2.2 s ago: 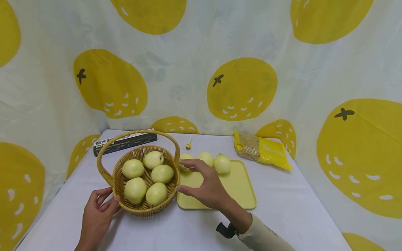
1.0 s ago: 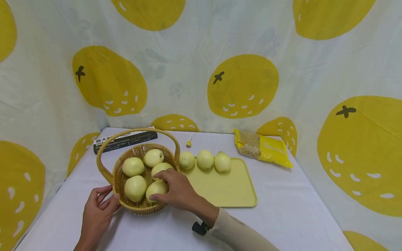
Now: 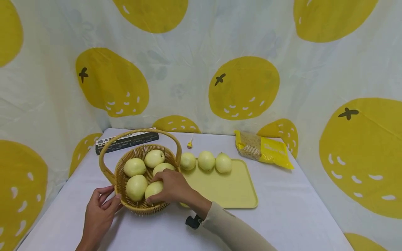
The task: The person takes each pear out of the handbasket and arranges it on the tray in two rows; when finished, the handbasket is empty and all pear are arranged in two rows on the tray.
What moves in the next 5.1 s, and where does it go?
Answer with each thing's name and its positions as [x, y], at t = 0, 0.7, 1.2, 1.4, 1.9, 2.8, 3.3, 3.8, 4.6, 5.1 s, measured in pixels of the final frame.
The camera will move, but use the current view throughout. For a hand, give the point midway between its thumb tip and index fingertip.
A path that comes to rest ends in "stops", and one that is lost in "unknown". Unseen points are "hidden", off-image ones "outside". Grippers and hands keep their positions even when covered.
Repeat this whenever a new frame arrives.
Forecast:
pale yellow pear: [155, 192] [157, 186] [166, 179] [173, 177] [194, 173] [233, 165] [243, 163] stops
right hand: [152, 193] [155, 184] [166, 177] [173, 175] [197, 170] [238, 164] [248, 159] [247, 161] [245, 159] [247, 152]

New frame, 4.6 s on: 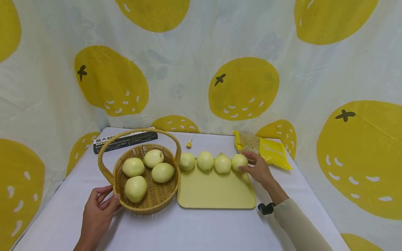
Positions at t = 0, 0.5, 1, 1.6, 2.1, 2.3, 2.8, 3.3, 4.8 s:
right hand: [244, 160] [247, 152] [230, 154] [207, 159] [184, 163] [175, 165] [155, 168] [137, 173] [134, 190]

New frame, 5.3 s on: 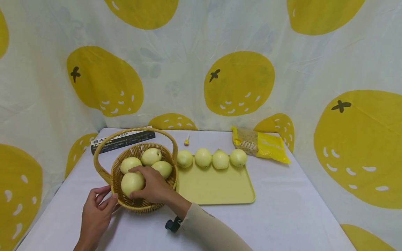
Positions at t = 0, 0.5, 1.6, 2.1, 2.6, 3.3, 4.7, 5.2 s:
pale yellow pear: [133, 185] [131, 179] [166, 169] [184, 165] [193, 168] [190, 178] [186, 183] [187, 182]
right hand: [131, 184] [131, 179] [168, 168] [187, 164] [196, 167] [191, 176] [193, 177] [194, 169]

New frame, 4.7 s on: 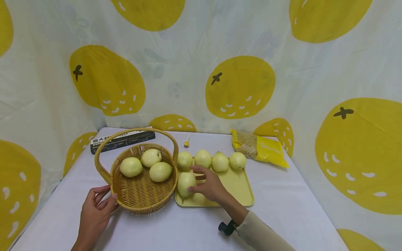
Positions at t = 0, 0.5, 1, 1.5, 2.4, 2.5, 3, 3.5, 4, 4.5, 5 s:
pale yellow pear: [161, 172] [161, 172] [161, 172] [161, 172] [156, 174] [152, 176] [146, 182] [144, 185] [144, 190] [143, 184] [150, 180]
right hand: [193, 179] [195, 171] [185, 168] [165, 172] [153, 176] [152, 177] [147, 181] [144, 185] [144, 191] [143, 185] [150, 180]

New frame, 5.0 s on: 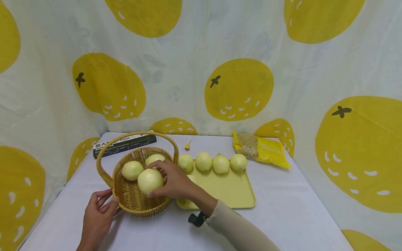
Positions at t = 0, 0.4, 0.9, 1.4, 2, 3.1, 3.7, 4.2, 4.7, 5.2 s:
pale yellow pear: [150, 182] [165, 176] [188, 170] [204, 173] [207, 182] stops
right hand: [150, 183] [165, 177] [189, 169] [206, 172] [209, 181] [212, 183] [207, 172] [186, 170] [167, 166] [153, 164]

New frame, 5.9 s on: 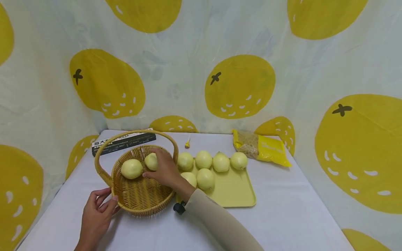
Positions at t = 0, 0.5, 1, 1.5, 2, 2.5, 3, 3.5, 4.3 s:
pale yellow pear: [153, 162] [152, 166] [146, 178] [144, 180] [143, 175] [143, 173] [147, 171] [163, 171] [197, 168]
right hand: [150, 162] [151, 165] [146, 180] [142, 181] [141, 175] [141, 173] [145, 171] [161, 170] [197, 167]

